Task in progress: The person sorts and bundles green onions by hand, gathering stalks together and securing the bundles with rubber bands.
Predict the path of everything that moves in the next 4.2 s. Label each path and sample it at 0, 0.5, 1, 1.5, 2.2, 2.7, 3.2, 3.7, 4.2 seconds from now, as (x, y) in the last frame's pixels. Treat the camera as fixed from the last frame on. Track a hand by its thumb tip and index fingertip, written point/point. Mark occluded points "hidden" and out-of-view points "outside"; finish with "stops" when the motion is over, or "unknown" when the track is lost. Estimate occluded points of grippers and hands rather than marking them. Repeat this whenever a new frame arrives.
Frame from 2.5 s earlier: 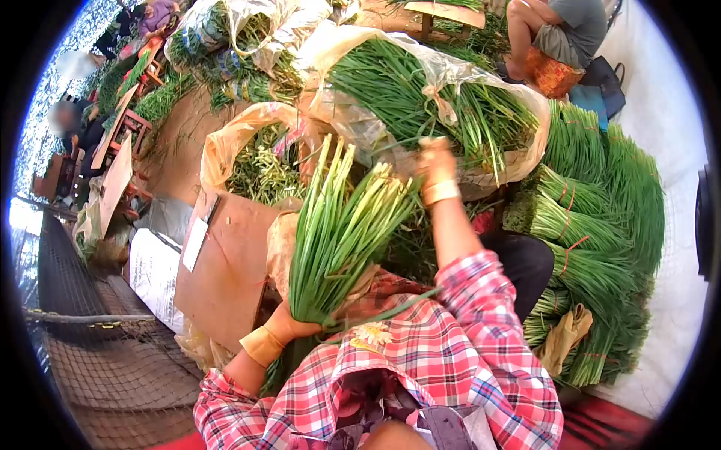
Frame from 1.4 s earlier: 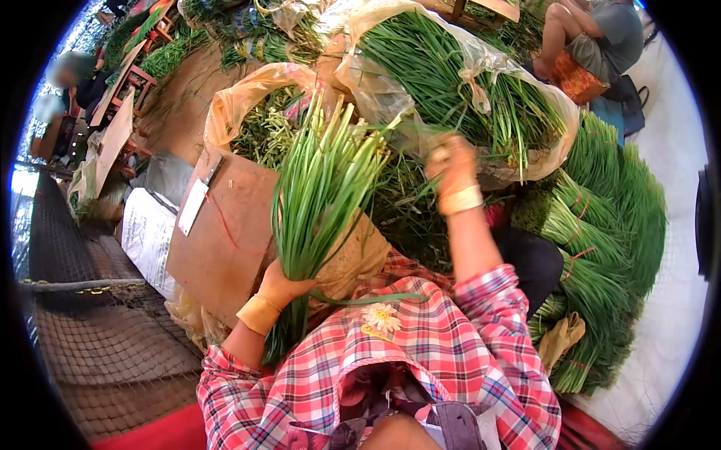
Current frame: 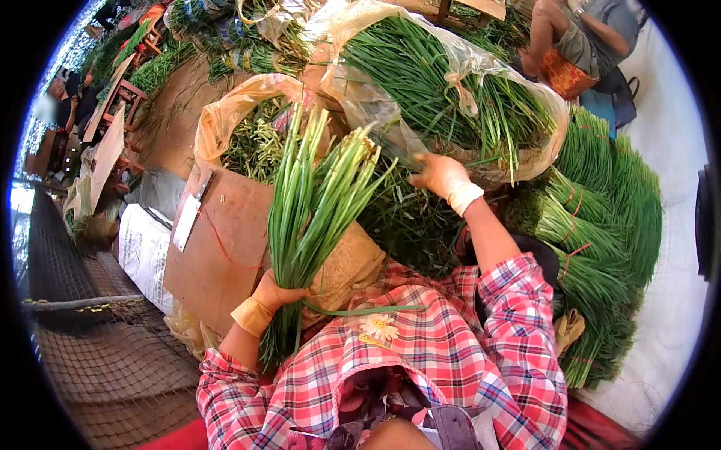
bunch of green onions: (306, 225) (312, 223) (319, 228) (318, 251) (319, 259) (325, 258) (327, 263) stops
left hand: (307, 293)/(307, 268) (314, 291)/(304, 263) (300, 286)/(294, 265) (278, 295)/(276, 266) (280, 301)/(280, 263) (277, 299)/(283, 261) (280, 295)/(292, 262) (282, 299)/(295, 262) (280, 300)/(290, 267)
right hand: (403, 167)/(405, 154) (443, 139)/(434, 136) (341, 233)/(334, 208) (405, 197)/(403, 170) (337, 211)/(331, 196) (503, 126)/(497, 130) (406, 169)/(393, 122) (360, 191)/(360, 193) (455, 108)/(455, 104)

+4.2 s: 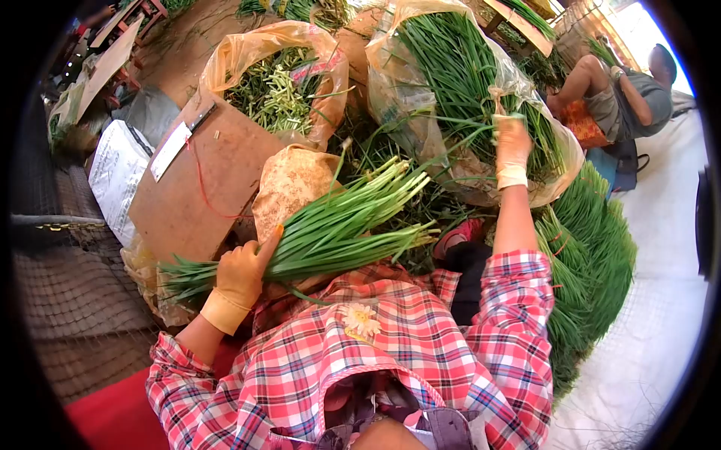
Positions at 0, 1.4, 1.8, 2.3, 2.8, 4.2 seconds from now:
bunch of green onions: (318, 236) (324, 236) (319, 240) (327, 231) (331, 230) (317, 196)
left hand: (257, 261)/(280, 228) (259, 258)/(285, 227) (261, 261)/(288, 228) (267, 259)/(280, 218) (280, 271)/(283, 226) (289, 265)/(278, 227)
right hand: (489, 121)/(488, 117) (463, 144)/(463, 129) (374, 193)/(383, 195) (464, 176)/(463, 169) (451, 159)/(447, 151) (370, 162)/(384, 155)

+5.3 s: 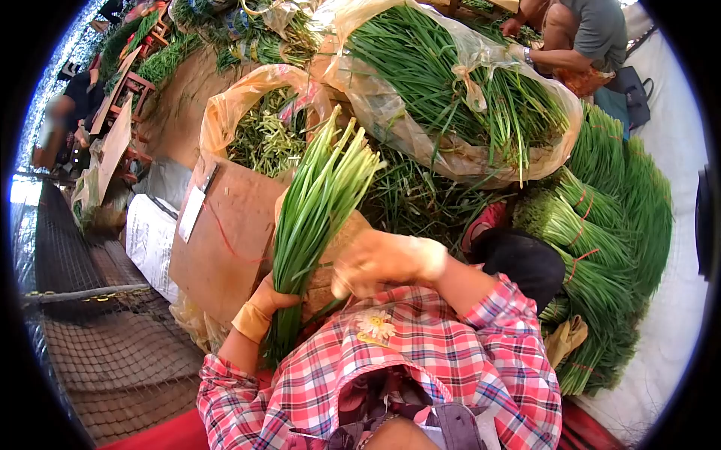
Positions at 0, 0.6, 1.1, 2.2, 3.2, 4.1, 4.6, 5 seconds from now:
bunch of green onions: (312, 219) (304, 224) (312, 231) (308, 236) (330, 250) (318, 245) (319, 238) (314, 239)
left hand: (303, 299)/(305, 269) (297, 304)/(306, 278) (309, 303)/(315, 278) (304, 311)/(309, 282) (306, 316)/(306, 300) (310, 318)/(313, 287) (306, 316)/(316, 288) (303, 316)/(313, 290)
right hand: (354, 277)/(348, 280) (392, 165)/(386, 160) (404, 220)/(397, 214) (487, 105)/(473, 104) (414, 144)/(412, 121) (412, 148)/(408, 130) (395, 191)/(393, 166) (418, 158)/(422, 151)

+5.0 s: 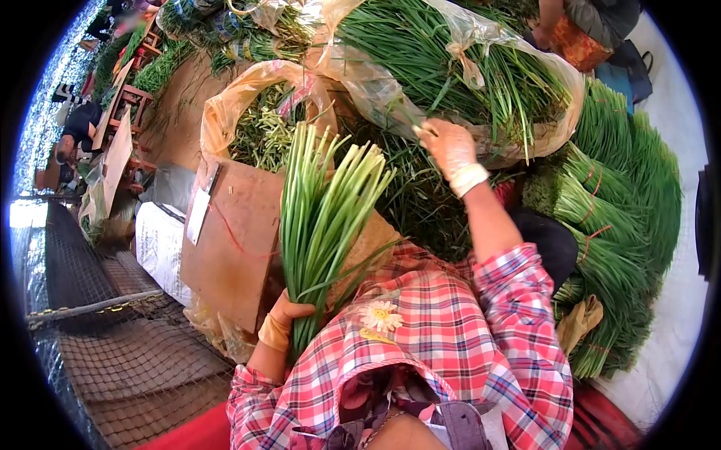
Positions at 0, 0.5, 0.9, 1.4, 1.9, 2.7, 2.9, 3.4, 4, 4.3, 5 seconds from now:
bunch of green onions: (319, 231) (319, 227) (320, 230) (314, 241) (303, 245) (331, 263) (333, 258) (368, 259) (378, 241) (376, 243) (343, 262)
left hand: (313, 309)/(322, 282) (300, 317)/(318, 305) (303, 319)/(323, 300) (303, 319)/(323, 300) (304, 314)/(322, 294) (286, 325)/(285, 303) (254, 288)/(241, 255) (378, 248)/(395, 214) (373, 245)/(401, 228) (385, 242)/(406, 214) (366, 229)/(366, 206)
right hand: (419, 140)/(423, 134) (423, 154)/(404, 162) (388, 137)/(378, 147) (444, 119)/(438, 117) (478, 194)/(475, 167) (394, 183)/(372, 181) (393, 179)/(366, 177) (417, 163)/(393, 156) (436, 127)/(413, 112) (390, 171)/(375, 153) (388, 210)/(377, 200)

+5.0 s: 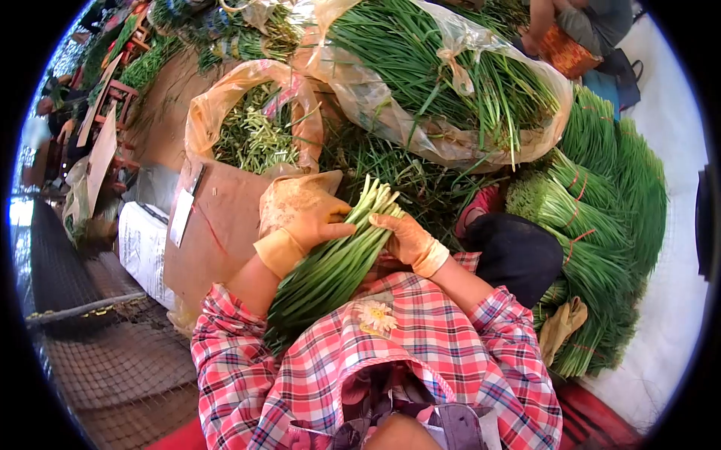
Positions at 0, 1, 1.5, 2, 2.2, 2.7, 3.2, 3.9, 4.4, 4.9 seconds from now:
bunch of green onions: (332, 268) (364, 237) (425, 126) (89, 197) (164, 281) (213, 255) (212, 234) (209, 249) stops
bunch of green onions: hidden hidden hidden hidden hidden hidden hidden (492, 54) (377, 120) (324, 101)
left hand: (352, 234)/(353, 210) (312, 260)/(318, 236) (221, 248)/(207, 225) (100, 258)/(53, 270) (162, 252)/(134, 237) (230, 246)/(199, 225) (217, 239)/(189, 213) (446, 159)/(440, 129) (375, 145)/(397, 135) (386, 189)/(371, 152)
right hand: (375, 215)/(363, 204) (447, 100)/(417, 78) unknown

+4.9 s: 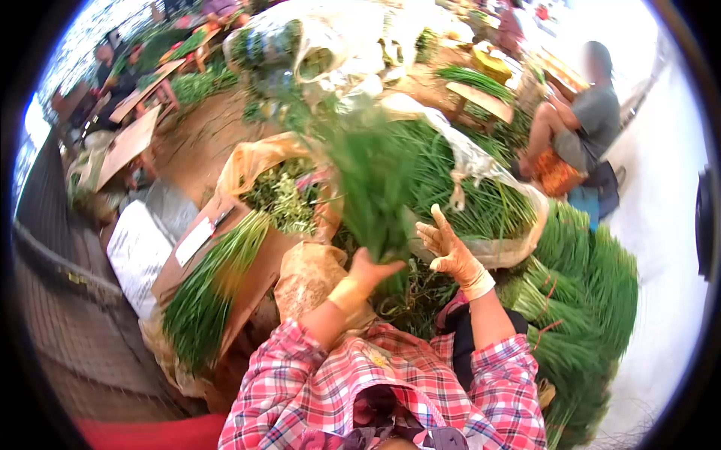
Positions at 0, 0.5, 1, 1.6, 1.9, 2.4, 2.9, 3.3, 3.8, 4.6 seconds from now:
bunch of green onions: (372, 191) (441, 230) (372, 311) (347, 263) (357, 282) (316, 283) (347, 285) (303, 266) (356, 250) (394, 270)
left hand: (401, 266)/(394, 238) (404, 277)/(392, 251) (367, 282)/(383, 291) (339, 320)/(352, 295) (323, 355)/(329, 330) (296, 340)/(298, 316) (312, 340)/(306, 314) (294, 335)/(298, 317) (333, 332)/(342, 304) (364, 328)/(375, 315)
right hand: (432, 267)/(433, 212) (414, 239)/(419, 227) (359, 338)/(350, 332) (379, 276)/(352, 257) (439, 219)/(414, 217) (490, 228)/(484, 227) (423, 216)/(411, 214) (509, 224)/(497, 221) (425, 221)/(404, 216) (454, 228)/(431, 227)

